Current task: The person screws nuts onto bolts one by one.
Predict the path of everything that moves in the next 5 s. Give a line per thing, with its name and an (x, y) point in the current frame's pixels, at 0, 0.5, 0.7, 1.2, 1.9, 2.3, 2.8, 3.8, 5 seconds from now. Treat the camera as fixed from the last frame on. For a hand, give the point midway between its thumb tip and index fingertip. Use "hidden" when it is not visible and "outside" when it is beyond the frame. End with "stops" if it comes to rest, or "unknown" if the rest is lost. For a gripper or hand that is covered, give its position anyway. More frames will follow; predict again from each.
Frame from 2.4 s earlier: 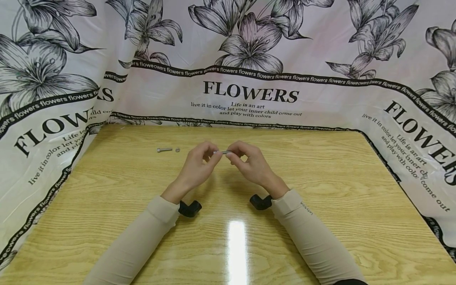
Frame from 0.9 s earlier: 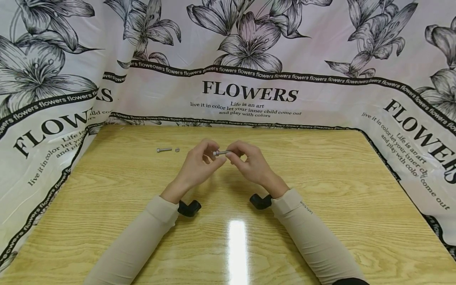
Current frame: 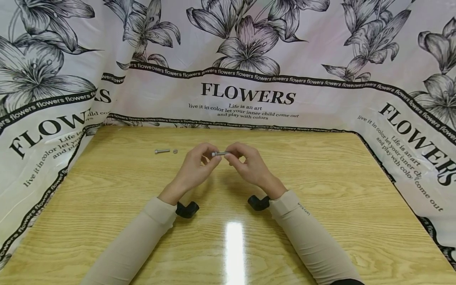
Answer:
silver bolt: (221, 154) (221, 152) (222, 153) (221, 152) (222, 154) (223, 154) (225, 152) stops
silver hex nut: (216, 154) (216, 153) (217, 153) (216, 152) (217, 154) (218, 154) (220, 152) (225, 147) (224, 149)
right hand: (229, 155) (230, 154) (231, 154) (231, 153) (230, 155) (231, 155) (234, 152) stops

